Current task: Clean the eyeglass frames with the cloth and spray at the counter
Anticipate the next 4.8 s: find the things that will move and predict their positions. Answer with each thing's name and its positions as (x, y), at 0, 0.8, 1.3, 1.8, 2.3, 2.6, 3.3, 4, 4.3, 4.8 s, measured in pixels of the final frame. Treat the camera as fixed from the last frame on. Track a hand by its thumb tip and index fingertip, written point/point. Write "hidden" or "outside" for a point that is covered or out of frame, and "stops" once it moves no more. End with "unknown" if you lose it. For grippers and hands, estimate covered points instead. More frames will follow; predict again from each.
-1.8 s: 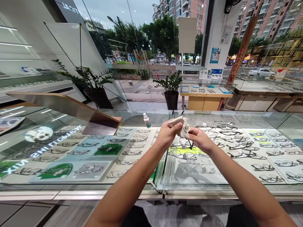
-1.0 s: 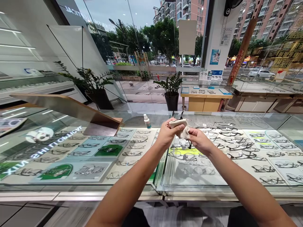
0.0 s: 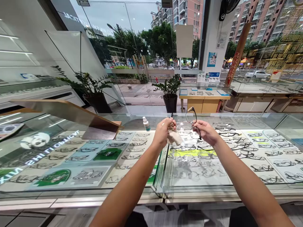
black-framed eyeglasses: (186, 126) (189, 129) (189, 130) (182, 119) (185, 110) (192, 85) (189, 93) stops
beige cleaning cloth: (174, 136) (180, 128) (178, 129) (165, 122) (165, 117) (158, 94) (156, 102) (156, 104) (157, 105) (158, 105)
left hand: (175, 118)/(173, 123) (190, 136)/(184, 118) (189, 134)/(185, 120) (177, 121)/(166, 114) (180, 114)/(166, 106) (183, 92)/(164, 80) (180, 101)/(161, 89) (176, 102)/(166, 90) (177, 103)/(167, 91) (179, 104)/(167, 92)
right hand: (195, 124)/(195, 125) (195, 128)/(195, 133) (193, 130)/(194, 134) (190, 126)/(195, 116) (194, 116)/(199, 106) (209, 91)/(215, 78) (205, 100)/(212, 86) (207, 101)/(212, 88) stops

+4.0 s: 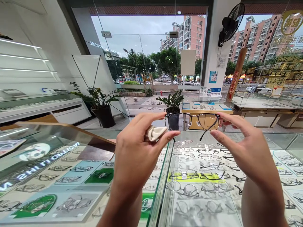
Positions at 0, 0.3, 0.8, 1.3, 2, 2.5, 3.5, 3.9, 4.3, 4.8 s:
beige cleaning cloth: (156, 133) (157, 133) (159, 134) (159, 134) (161, 133) (163, 131) (167, 132) (168, 133) (165, 130) (165, 128)
left hand: (178, 130)/(168, 117) (179, 131)/(169, 117) (181, 132)/(169, 119) (179, 131)/(169, 118) (181, 130)/(171, 117) (180, 130)/(171, 116) (188, 128)/(171, 116) (189, 129)/(173, 115) (185, 128)/(172, 116) (186, 124)/(170, 110)
right hand: (211, 129)/(215, 114) (212, 129)/(214, 113) (213, 128)/(213, 112) (211, 130)/(214, 114) (213, 129)/(216, 114) (211, 129)/(218, 115) (213, 128)/(216, 113) (212, 129)/(216, 115) (211, 128)/(219, 115) (210, 128)/(219, 107)

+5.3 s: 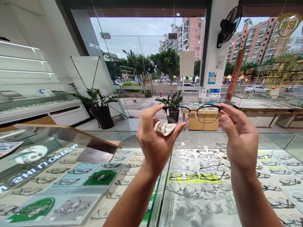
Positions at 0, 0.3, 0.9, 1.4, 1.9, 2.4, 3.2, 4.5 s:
black-framed eyeglasses: (193, 113) (195, 114) (196, 115) (196, 116) (196, 121) (196, 120) (208, 127) (183, 149)
beige cleaning cloth: (165, 128) (167, 129) (167, 128) (168, 129) (168, 136) (168, 136) (175, 161) (151, 141)
left hand: (184, 122)/(163, 106) (186, 123)/(166, 106) (189, 126)/(168, 103) (190, 128)/(169, 102) (193, 130)/(167, 108) (193, 130)/(168, 107) (194, 124)/(198, 133) (168, 143)/(156, 149)
right hand: (221, 116)/(218, 103) (226, 110)/(218, 107) (227, 111)/(223, 110) (227, 111)/(223, 110) (228, 111)/(224, 112) (226, 112)/(221, 114) (197, 137)/(197, 125) (184, 153)/(189, 153)

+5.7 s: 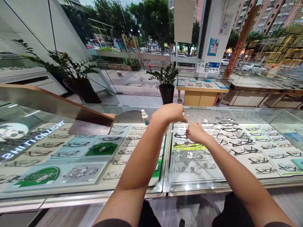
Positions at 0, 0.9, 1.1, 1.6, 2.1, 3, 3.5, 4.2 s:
black-framed eyeglasses: (183, 136) (186, 137) (187, 137) (191, 137) stops
clear-framed eyeglasses: hidden hidden hidden (188, 123) (190, 114) (191, 118) (191, 116) (196, 117)
left hand: (186, 122)/(181, 121) (183, 130)/(184, 127) (183, 129)/(184, 126) (183, 126)/(184, 124) (189, 110)/(185, 114) (193, 124)/(189, 121) (193, 124)/(190, 119) (195, 129)/(192, 122)
right hand: (187, 133)/(187, 138) (186, 136)/(186, 138) (186, 136)/(186, 138) (186, 125)/(194, 127) (197, 109)/(200, 118) (194, 119)/(193, 122) (195, 117)/(195, 121) (198, 116)/(208, 107)

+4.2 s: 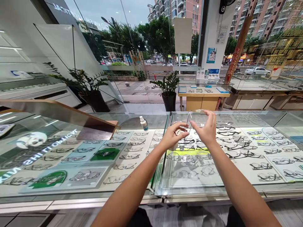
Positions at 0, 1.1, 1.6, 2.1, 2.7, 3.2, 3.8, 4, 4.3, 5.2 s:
beige cleaning cloth: (174, 143) (173, 139) (180, 132) (159, 142) (154, 135) stops
small spray bottle: (144, 124) (144, 124) (144, 124) (144, 124) (144, 122) (145, 118) (165, 124) (171, 127) (174, 129) (179, 132)
clear-framed eyeglasses: (190, 121) (186, 120) (187, 124) (186, 123) (187, 122) (186, 122) (184, 126) (183, 127) (182, 127) (186, 122)
left hand: (189, 133)/(188, 126) (187, 128)/(183, 122) (191, 133)/(183, 128) (171, 121)/(164, 128) (148, 120)/(135, 117) (152, 117)/(150, 117) (160, 111)/(167, 130) (172, 117)/(172, 133) (177, 119)/(173, 134) (186, 130)/(174, 138)
right hand: (192, 120)/(202, 111) (191, 124)/(187, 122) (184, 124)/(183, 126) (189, 121)/(186, 124) (190, 121)/(187, 123) (188, 121)/(186, 123) (182, 127)/(179, 130) (180, 129)/(178, 133) (180, 131)/(177, 134) (186, 125)/(182, 128)

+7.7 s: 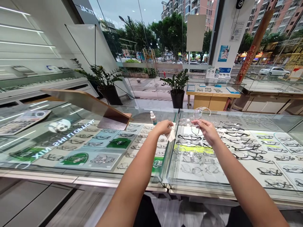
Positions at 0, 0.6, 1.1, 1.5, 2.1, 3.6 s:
beige cleaning cloth: (171, 132) (170, 131) (172, 121) (196, 126) (200, 128) (192, 135)
clear-framed eyeglasses: (193, 121) (193, 121) (194, 121) (197, 119) (203, 116) (197, 118)
left hand: (168, 130)/(172, 127) (167, 120)/(168, 123) (164, 105)/(165, 110) (178, 109)/(174, 115) (192, 125)/(188, 129) (193, 131)/(192, 131)
right hand: (196, 120)/(193, 122) (196, 120)/(193, 122) (197, 119)/(194, 121) (196, 119)/(191, 120) (201, 116)/(198, 117) (196, 120)/(192, 122)

